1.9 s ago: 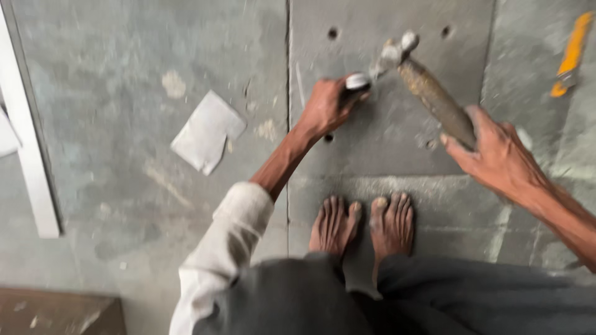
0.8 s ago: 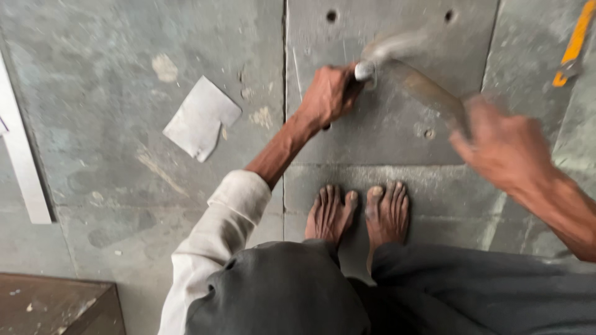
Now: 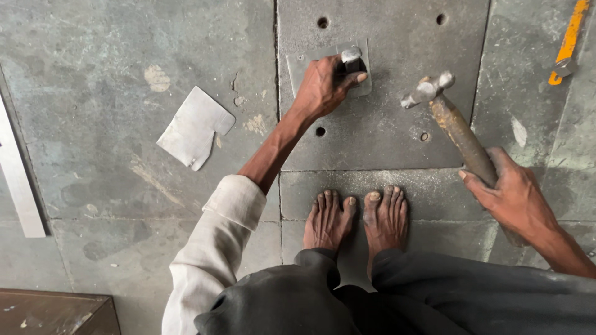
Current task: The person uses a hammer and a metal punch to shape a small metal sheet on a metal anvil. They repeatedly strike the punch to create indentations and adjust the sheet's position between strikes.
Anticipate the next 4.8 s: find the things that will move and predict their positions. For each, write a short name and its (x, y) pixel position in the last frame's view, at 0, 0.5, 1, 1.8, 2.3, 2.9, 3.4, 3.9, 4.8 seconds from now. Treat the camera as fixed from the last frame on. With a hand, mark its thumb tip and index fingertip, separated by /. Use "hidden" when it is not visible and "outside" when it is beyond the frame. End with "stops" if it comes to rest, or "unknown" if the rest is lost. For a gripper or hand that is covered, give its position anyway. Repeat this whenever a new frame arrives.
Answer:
ball-peen hammer with wooden handle: (464, 141) (445, 94) (476, 110) (452, 60) (414, 123) (393, 97) (395, 161) (400, 166) (430, 138)
short steel chisel punch: (352, 61) (357, 71) (354, 64) (355, 60) (301, 65) (365, 146) (307, 76) (322, 94) (324, 99)
small grey metal sheet with slits: (328, 56) (328, 56) (328, 56) (328, 56) (340, 73) (346, 110) (328, 111) stops
left hand: (362, 74)/(354, 65) (365, 75)/(360, 62) (362, 77)/(354, 66) (363, 75)/(348, 73) (312, 69)/(313, 67) (355, 148)/(352, 131) (317, 85)/(322, 76) (328, 106)/(321, 98) (327, 105)/(330, 96)
right hand: (464, 178)/(479, 165) (455, 136)/(475, 115) (476, 157)/(492, 139) (454, 104)/(474, 72) (423, 155)/(429, 116) (415, 127)/(405, 95) (414, 193)/(409, 168) (418, 202)/(417, 176) (443, 182)/(445, 148)

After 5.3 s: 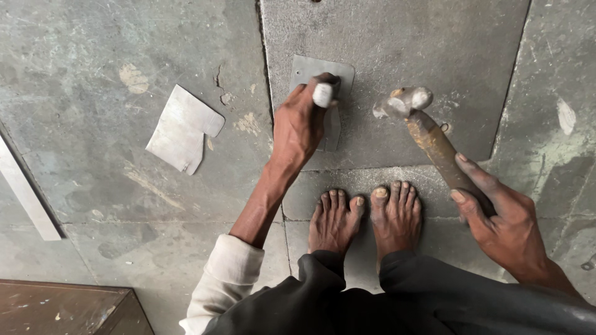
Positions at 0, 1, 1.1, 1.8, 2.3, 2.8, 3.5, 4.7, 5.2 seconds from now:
ball-peen hammer with wooden handle: (441, 154) (409, 125) (410, 122) (470, 116) (476, 132) (476, 132) (473, 144) (481, 93) (473, 76)
short steel chisel punch: (325, 91) (282, 102) (286, 97) (328, 133) (284, 102) (281, 88) (321, 51) (330, 62) (312, 45)
small grey metal sheet with slits: (326, 102) (320, 95) (322, 95) (373, 158) (352, 133) (372, 72) (376, 67) stops
left hand: (328, 98)/(332, 76) (296, 108)/(291, 100) (303, 107)/(299, 92) (329, 136)/(326, 123) (298, 100)/(298, 94) (291, 85)/(290, 67) (340, 53)/(333, 38) (343, 65)/(341, 53) (331, 47)/(320, 38)
right hand: (455, 196)/(460, 158) (431, 165)/(433, 129) (430, 163)/(433, 126) (463, 165)/(474, 136) (382, 174)/(354, 168) (373, 142)/(374, 97) (458, 156)/(486, 122) (480, 151)/(492, 104) (484, 126)/(494, 72)

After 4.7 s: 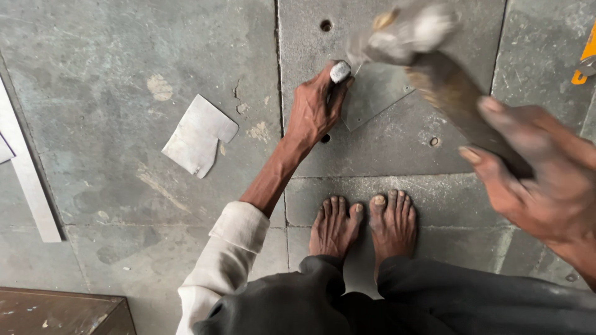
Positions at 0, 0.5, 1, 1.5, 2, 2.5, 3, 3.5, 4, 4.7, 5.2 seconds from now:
ball-peen hammer with wooden handle: (461, 98) (456, 91) (438, 137) (382, 103) (472, 102) (494, 150) (470, 117) (409, 112) (406, 128) (460, 129) (470, 154)
short steel chisel punch: (339, 75) (324, 60) (266, 111) (265, 120) stops
small grey metal sheet with slits: (377, 88) (377, 88) (377, 88) (380, 68) (376, 77) (335, 8) (353, 67) (352, 56) (355, 54) (355, 77) outside
small shiny notched metal sheet: (198, 135) (198, 135) (198, 135) (198, 135) (198, 135) (198, 135) (198, 135) (198, 135) (198, 135) (198, 135) (202, 149)
left hand: (346, 83)/(345, 72) (337, 66)/(327, 60) (268, 113)/(251, 112) (352, 156)/(352, 125) (355, 126)/(330, 73) (317, 46)/(341, 24) (338, 123)/(341, 41) (339, 117)/(344, 32) (339, 110)/(346, 29) (357, 97)/(326, 43) (213, 179)/(166, 153)
right hand: (464, 149)/(470, 107) (468, 135)/(473, 88) (450, 173)/(453, 137) (408, 126)/(392, 104) (477, 133)/(482, 107) (494, 177)/(507, 149) (482, 152)/(485, 118) (428, 135)/(419, 111) (425, 152)/(415, 128) (472, 134)/(470, 110) (378, 38)/outside

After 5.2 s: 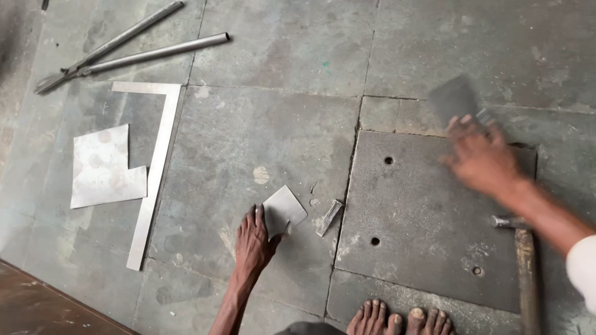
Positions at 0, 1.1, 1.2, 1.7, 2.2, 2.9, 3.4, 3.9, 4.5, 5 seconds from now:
ball-peen hammer with wooden handle: (526, 270) (533, 279) (543, 278) outside (496, 191) (488, 213) (486, 214) (485, 216) (496, 229) (492, 238)
small shiny notched metal sheet: (283, 210) (354, 203) (403, 207) (403, 196) (406, 195) (407, 202) (408, 196) (409, 191) (415, 193) (417, 192)
left hand: (286, 234)/(262, 204) (332, 201)/(341, 189) (390, 199)/(395, 186) (395, 217)/(428, 203) (401, 215)/(427, 202) (404, 214)/(428, 202) (406, 215)/(429, 203) (406, 211)/(430, 200) (404, 211)/(429, 200) (396, 199)/(415, 183)
right hand: (440, 159)/(444, 125) (516, 297)/(550, 271) (527, 278)/(546, 265) (542, 243)/(540, 231) (509, 223)/(505, 196) (501, 245)/(499, 221) (505, 248)/(498, 224) (502, 249)/(496, 228) (502, 252)/(500, 232) (503, 268)/(498, 241)

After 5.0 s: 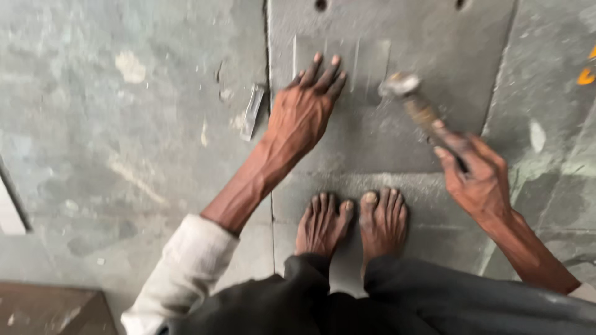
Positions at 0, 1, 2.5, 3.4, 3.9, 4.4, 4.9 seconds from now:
ball-peen hammer with wooden handle: (428, 119) (399, 110) (441, 95) (431, 59) (429, 136) (377, 164) (395, 186)
small shiny notched metal sheet: (343, 70) (345, 68) (355, 83) (356, 83) (354, 79) (358, 86) (374, 87)
left hand: (316, 88)/(337, 60) (303, 104)/(334, 57) (334, 136)/(350, 111) (340, 130)/(352, 109) (342, 125)/(354, 105) (326, 87)/(328, 97) (357, 56)/(363, 46)
right hand: (436, 145)/(434, 118) (415, 137)/(405, 109) (454, 125)/(452, 101) (448, 88)/(440, 65) (443, 162)/(439, 141) (400, 192)/(390, 174) (412, 212)/(406, 187)

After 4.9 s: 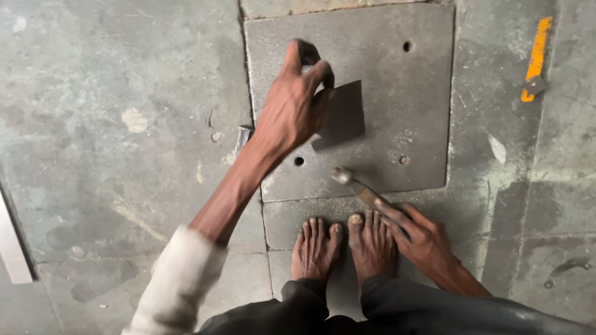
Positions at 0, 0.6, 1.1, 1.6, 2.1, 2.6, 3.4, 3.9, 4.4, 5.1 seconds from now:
ball-peen hammer with wooden handle: (372, 199) (400, 96) (380, 89) (380, 108) (397, 145) (412, 192) (397, 118) (384, 122) (376, 130) (389, 159)
small shiny notched metal sheet: (339, 114) (316, 101) (318, 95) (315, 91) (317, 81) (330, 99) (331, 99) (327, 91) (327, 90) (335, 89)
left hand: (322, 89)/(326, 81) (293, 133)/(316, 103) (303, 118)/(317, 100) (306, 117)/(317, 94) (307, 109)/(317, 88) (331, 99)/(326, 76) (303, 146)/(317, 82) (305, 141)/(317, 74) (307, 139)/(319, 75) (308, 131)/(327, 78)
right hand: (391, 223)/(382, 199) (418, 131)/(419, 101) (400, 114)/(391, 92) (404, 131)/(390, 109) (414, 172)/(406, 151) (425, 211)/(420, 194) (411, 139)/(404, 118) (406, 147)/(394, 124) (402, 155)/(388, 132) (410, 184)/(403, 165)

